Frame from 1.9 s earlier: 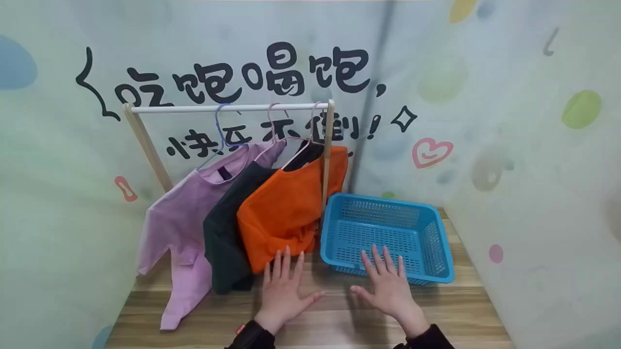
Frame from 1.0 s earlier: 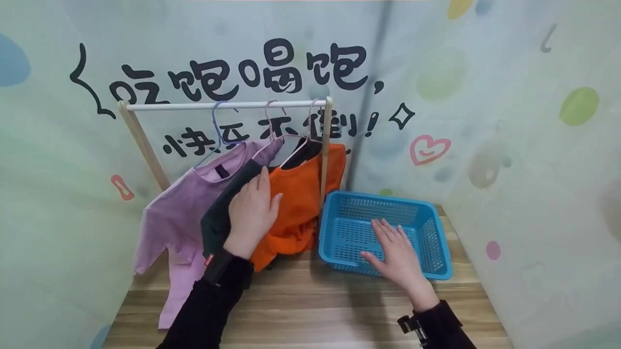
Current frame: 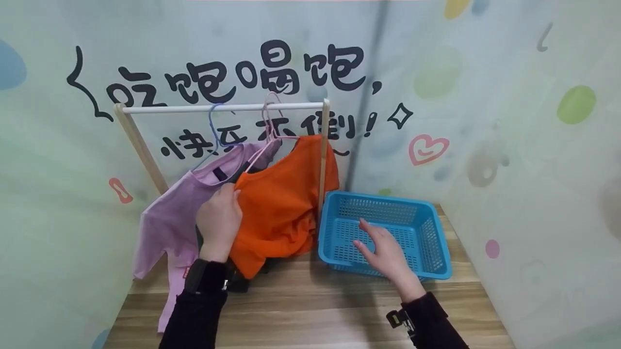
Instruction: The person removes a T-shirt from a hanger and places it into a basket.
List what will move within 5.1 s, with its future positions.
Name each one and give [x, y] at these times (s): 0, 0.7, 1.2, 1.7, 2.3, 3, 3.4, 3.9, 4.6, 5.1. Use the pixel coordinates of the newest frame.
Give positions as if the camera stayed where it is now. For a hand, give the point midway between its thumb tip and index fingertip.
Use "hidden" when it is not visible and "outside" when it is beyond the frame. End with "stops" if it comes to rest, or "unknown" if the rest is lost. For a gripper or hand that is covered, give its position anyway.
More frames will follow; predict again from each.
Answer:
orange T-shirt: [281, 204] [278, 203] [274, 219] [267, 245] [288, 246] [290, 251] [296, 249] [297, 251] [311, 278] [312, 275]
pink hanger: [275, 142] [269, 142] [253, 174] [259, 212] [304, 220] [324, 226] [341, 219] [350, 211] [331, 229] [317, 229]
left hand: [234, 183] [227, 188] [208, 224] [202, 249] [237, 242] [245, 237] [234, 225] [236, 222] [266, 234] [250, 236]
right hand: [355, 224] [359, 224] [358, 226] [350, 220] [318, 211] [322, 215] [341, 209] [354, 201] [332, 215] [348, 221]

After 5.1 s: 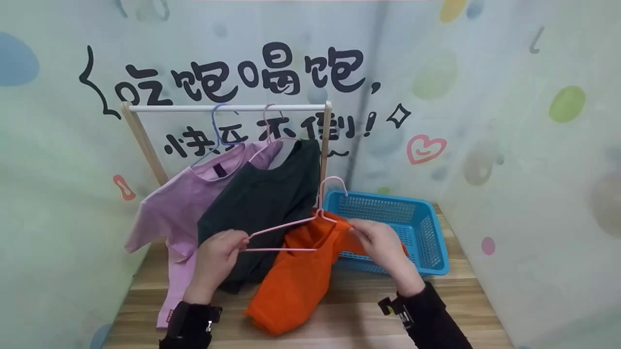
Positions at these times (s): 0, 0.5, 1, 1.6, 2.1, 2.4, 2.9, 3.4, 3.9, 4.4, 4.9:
orange T-shirt: [306, 271] [325, 265] [337, 257] [324, 266] [326, 262] [326, 262] [329, 261] [330, 261] [329, 250] [349, 223] [383, 199]
pink hanger: [312, 227] [275, 216] [242, 191] [260, 159] [288, 148] [298, 158] stops
left hand: [246, 232] [205, 235] [182, 233] [208, 201] [243, 176] [255, 179] [254, 185] [245, 206] [253, 231] [236, 222] [213, 194]
right hand: [344, 220] [383, 215] [403, 203] [345, 257] [324, 272] [308, 293] [309, 283] [322, 279] [334, 242] [379, 191] [423, 163]

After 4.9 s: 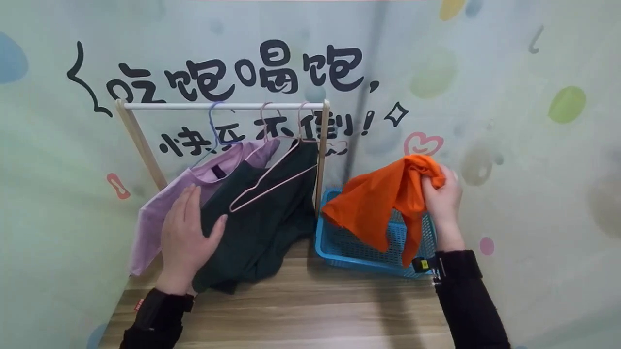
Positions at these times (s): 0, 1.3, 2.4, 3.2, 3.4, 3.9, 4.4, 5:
orange T-shirt: [383, 199] [387, 231] stops
dark green T-shirt: [257, 221] [261, 219] [264, 207] [256, 223] [255, 231] [258, 240] [250, 249] [249, 253]
pink hanger: [265, 143] [266, 142] [259, 132] [241, 167] [242, 184] [236, 209] [236, 229] [239, 243]
left hand: [210, 195] [229, 172] [216, 166] [201, 205] [199, 218] [198, 247] [194, 269] [193, 279]
right hand: [422, 162] [376, 223] [349, 231] [349, 236] [348, 238] [346, 241] [340, 244] [332, 245]

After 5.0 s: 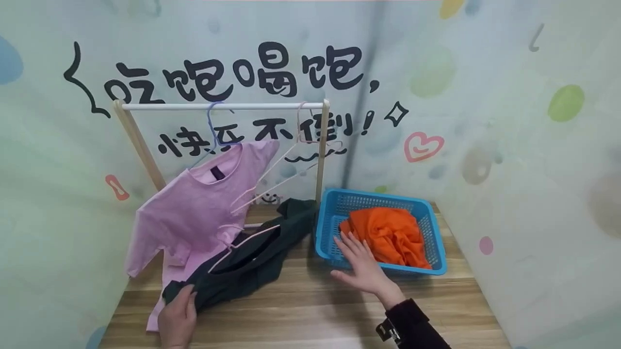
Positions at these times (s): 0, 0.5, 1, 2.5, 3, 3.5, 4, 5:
dark green T-shirt: [247, 260] [252, 263] [261, 265] [257, 263] [255, 264] [253, 266] [252, 266] [258, 272]
pink hanger: [238, 246] [258, 256] [271, 255] [292, 229] [298, 226] [303, 229] [307, 228] [294, 239]
left hand: [192, 283] [202, 284] [203, 273] [196, 248] [190, 246] [197, 246] [188, 250] [202, 235]
right hand: [331, 248] [318, 246] [303, 240] [330, 223] [331, 223] [305, 218] [309, 217] [303, 220]

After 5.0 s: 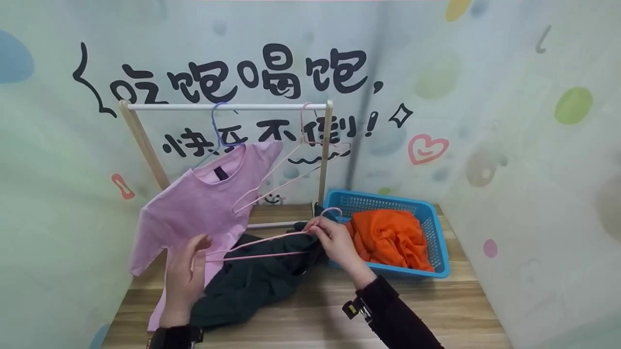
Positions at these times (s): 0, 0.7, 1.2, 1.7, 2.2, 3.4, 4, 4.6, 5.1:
dark green T-shirt: [260, 273] [261, 273] [264, 270] [277, 273] [279, 280] [270, 288] [270, 288] [273, 285] [274, 269]
pink hanger: [296, 240] [286, 238] [271, 238] [225, 214] [187, 192] [261, 153] [269, 158] [272, 164] [272, 164]
left hand: [205, 236] [209, 256] [195, 260] [159, 263] [140, 258] [208, 187] [214, 194] [212, 222] [206, 234]
right hand: [306, 222] [316, 221] [339, 216] [356, 209] [340, 220] [292, 280] [285, 300] [295, 295] [308, 246]

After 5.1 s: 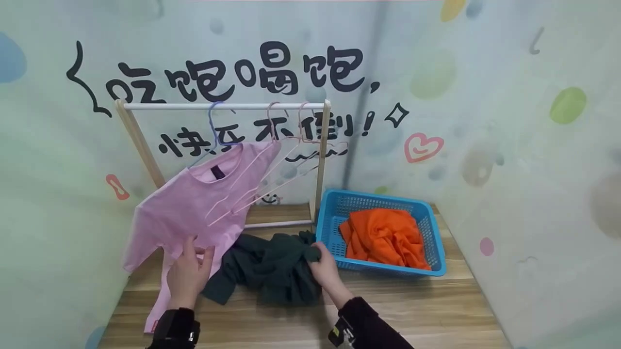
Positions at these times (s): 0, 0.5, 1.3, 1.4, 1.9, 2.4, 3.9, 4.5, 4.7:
dark green T-shirt: [272, 269] [313, 219] [345, 234] [345, 233] [349, 229] [351, 227] [358, 228] stops
lilac long-sleeved shirt: [193, 212] [193, 212] [193, 212] [193, 212] [193, 212] [193, 212] [211, 212] [199, 219] [200, 229]
blue hanger: [216, 147] [216, 147] [216, 147] [216, 147] [216, 147] [216, 147] [222, 147] [205, 150] [202, 171]
left hand: [203, 234] [200, 237] [191, 234] [189, 232] [177, 201] [183, 182] [192, 175] [172, 180] [171, 198]
right hand: [306, 245] [357, 181] [366, 212] [365, 215] [336, 241] [336, 232] [369, 215] [356, 223] [357, 225]

